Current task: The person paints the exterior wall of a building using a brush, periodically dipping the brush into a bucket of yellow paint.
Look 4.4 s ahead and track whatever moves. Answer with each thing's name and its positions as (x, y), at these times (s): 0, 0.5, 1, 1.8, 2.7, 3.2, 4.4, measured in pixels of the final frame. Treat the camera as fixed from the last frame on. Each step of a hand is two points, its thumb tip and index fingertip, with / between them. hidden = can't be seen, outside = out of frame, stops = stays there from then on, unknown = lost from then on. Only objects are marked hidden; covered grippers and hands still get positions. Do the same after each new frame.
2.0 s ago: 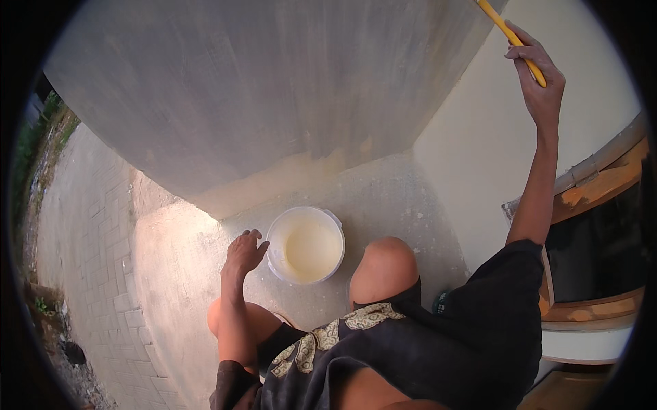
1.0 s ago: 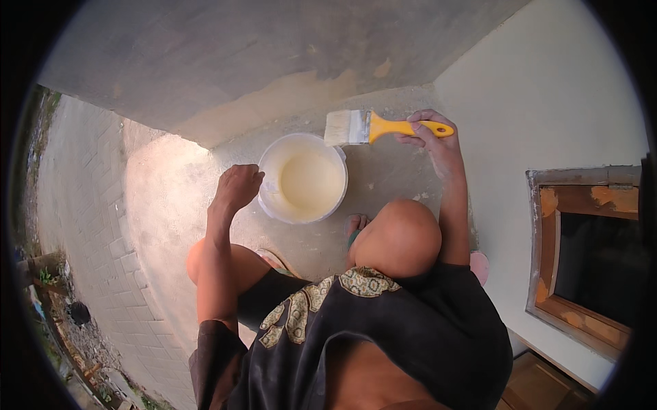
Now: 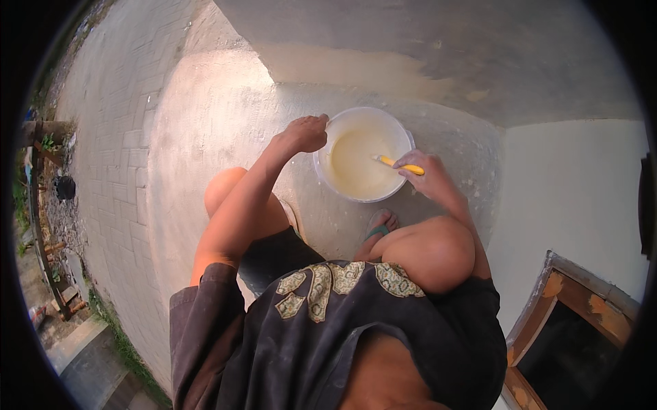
yellow-handled paintbrush: (392, 163) (376, 156) (387, 151) (399, 160) (393, 162) (397, 156) (383, 156)
white plastic paint bucket: (363, 154) (366, 156) (382, 158) (387, 168) (389, 169) (372, 166) (374, 164)
left hand: (318, 132)/(321, 124) (342, 128)/(343, 118) (373, 132)/(370, 113) (383, 145)/(384, 143) (384, 140)/(384, 138) (356, 131)/(356, 135) (365, 127)/(358, 129)
right hand: (401, 171)/(399, 164) (384, 160)/(385, 148) (390, 151)/(392, 146) (390, 165)/(384, 161) (379, 153)/(399, 150) (388, 149)/(405, 147) (379, 162)/(385, 160)

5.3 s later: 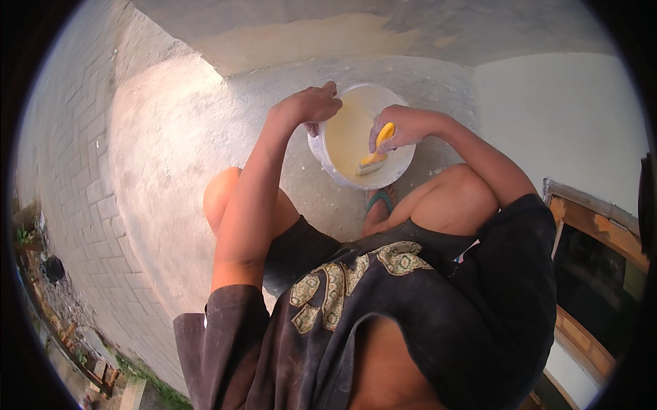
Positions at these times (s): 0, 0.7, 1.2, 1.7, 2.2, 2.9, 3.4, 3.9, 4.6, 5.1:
yellow-handled paintbrush: (377, 152) (377, 121) (409, 55) (387, 61) (400, 50) (400, 41) (396, 52) (387, 61) (381, 54) (363, 60)
white plastic paint bucket: (362, 137) (336, 149) (342, 151) stops
left hand: (333, 102)/(328, 99) (296, 125)/(290, 136) (289, 82)/(287, 86) (299, 95)/(295, 96) (302, 96)/(291, 99) (307, 100)/(296, 103) (305, 102)/(294, 104) (313, 102)/(302, 102) stops
right hand: (385, 154)/(379, 149) (387, 96)/(384, 108) (432, 61)/(422, 53) (398, 69)/(388, 63) (409, 62)/(402, 55) (409, 58)/(401, 51) (405, 60)/(400, 54) (395, 67)/(390, 62) (390, 62)/(385, 57) (371, 64)/(365, 60)

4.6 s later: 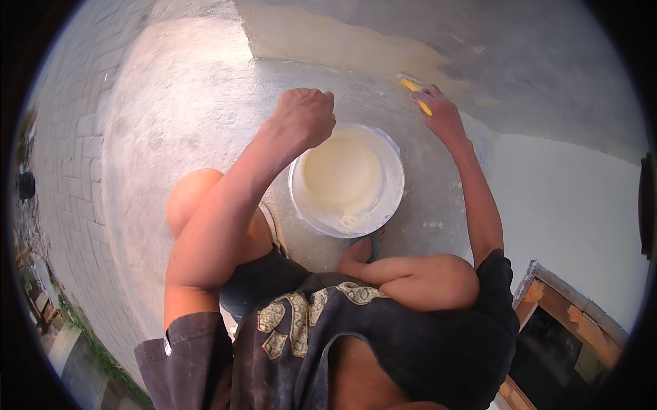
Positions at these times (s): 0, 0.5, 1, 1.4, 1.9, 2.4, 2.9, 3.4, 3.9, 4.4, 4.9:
yellow-handled paintbrush: (415, 90) (394, 90) (442, 88) (401, 77) (392, 84) (401, 94) (401, 95) (410, 94) (434, 103) (431, 105) (386, 91)
right hand: (421, 102)/(418, 94) (401, 97)/(395, 91) (446, 107)/(444, 95) (408, 89)/(405, 81) (399, 93)/(396, 88) (406, 102)/(403, 99) (404, 106)/(400, 101) (413, 108)/(410, 102) (437, 113)/(435, 107) (436, 113)/(436, 109) (396, 103)/(392, 98)

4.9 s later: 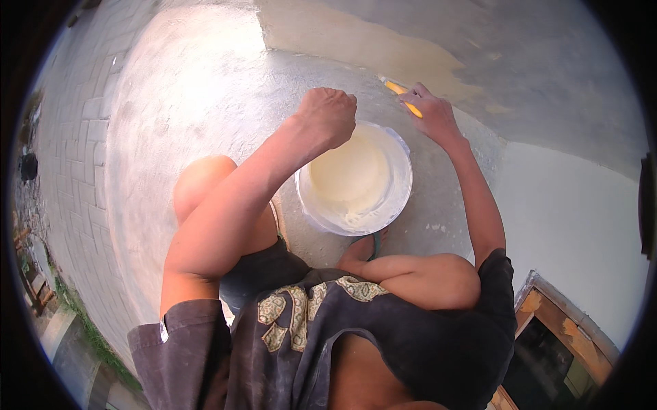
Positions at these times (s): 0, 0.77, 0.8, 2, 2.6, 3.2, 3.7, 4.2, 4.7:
yellow-handled paintbrush: (399, 92) (405, 81) (395, 86) (371, 77) (402, 57) (429, 53) (365, 164) (356, 167) (370, 164)
left hand: (348, 118)/(337, 114) (352, 124)/(342, 119) (353, 124)/(344, 118) (361, 127)/(350, 122) (358, 124)/(353, 123) (356, 123)/(351, 129) (340, 95)/(338, 100) (344, 101)/(347, 98) (344, 96)/(347, 97)
right hand: (408, 105)/(405, 99) (413, 99)/(411, 91) (405, 99)/(402, 92) (380, 84)/(378, 79) (406, 74)/(404, 66) (440, 76)/(436, 67) (378, 174)/(374, 168) (364, 174)/(361, 171) (386, 172)/(379, 166)

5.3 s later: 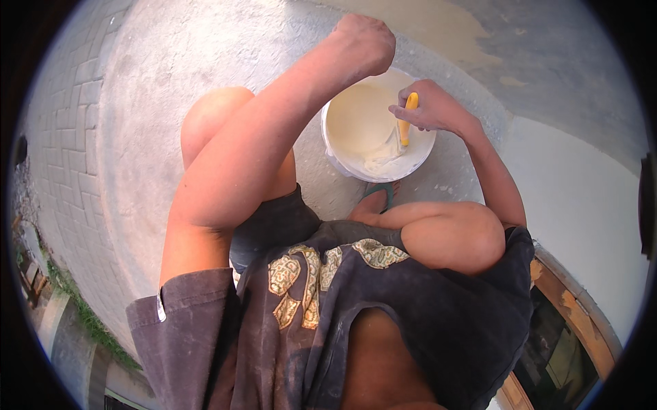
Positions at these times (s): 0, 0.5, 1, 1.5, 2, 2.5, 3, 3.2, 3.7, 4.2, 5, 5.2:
yellow-handled paintbrush: (404, 125) (395, 125) (415, 148) (439, 105) (380, 33) (369, 23) (359, 21) (365, 2) (339, 18) outside (364, 5) (353, 12)
left hand: (370, 52)/(366, 56) (371, 67)/(370, 66) (382, 85)/(383, 74) (375, 84)/(377, 75) (344, 89)/(341, 87) (349, 90)/(348, 82) (352, 92)/(352, 85) (353, 93)/(353, 85) (360, 92)/(360, 85) (366, 98)/(366, 84) (362, 92)/(363, 84) (364, 92)/(364, 83)
right hand: (396, 113)/(407, 116) (409, 138)/(405, 132) (435, 151)/(423, 146) (461, 111)/(456, 101) (396, 43)/(389, 33) (379, 31)/(372, 24) (367, 28)/(361, 22) (383, 12)/(376, 4) (352, 28)/(344, 21) (377, 10)/outside (380, 26)/(368, 12) (371, 32)/(359, 20)

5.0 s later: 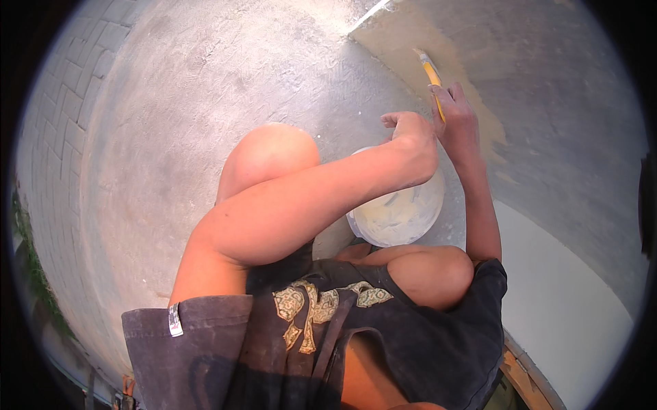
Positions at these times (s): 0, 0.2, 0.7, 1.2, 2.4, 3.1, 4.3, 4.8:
yellow-handled paintbrush: (433, 79) (421, 81) (452, 65) (377, 59) (501, 158) (383, 188) (405, 186) (404, 192)
left hand: (403, 161)/(403, 151) (404, 161)/(404, 150) (406, 162)/(407, 151) (400, 178)/(402, 165) (400, 168)/(402, 153) (397, 139)/(402, 132) (403, 152)/(407, 145) (406, 154)/(411, 145)
right hand: (437, 104)/(434, 88) (427, 106)/(423, 91) (454, 86)/(453, 74) (384, 72)/(381, 65) (512, 182)/(512, 170) (389, 201)/(386, 195) (401, 176)/(407, 177) (402, 174)/(412, 176)

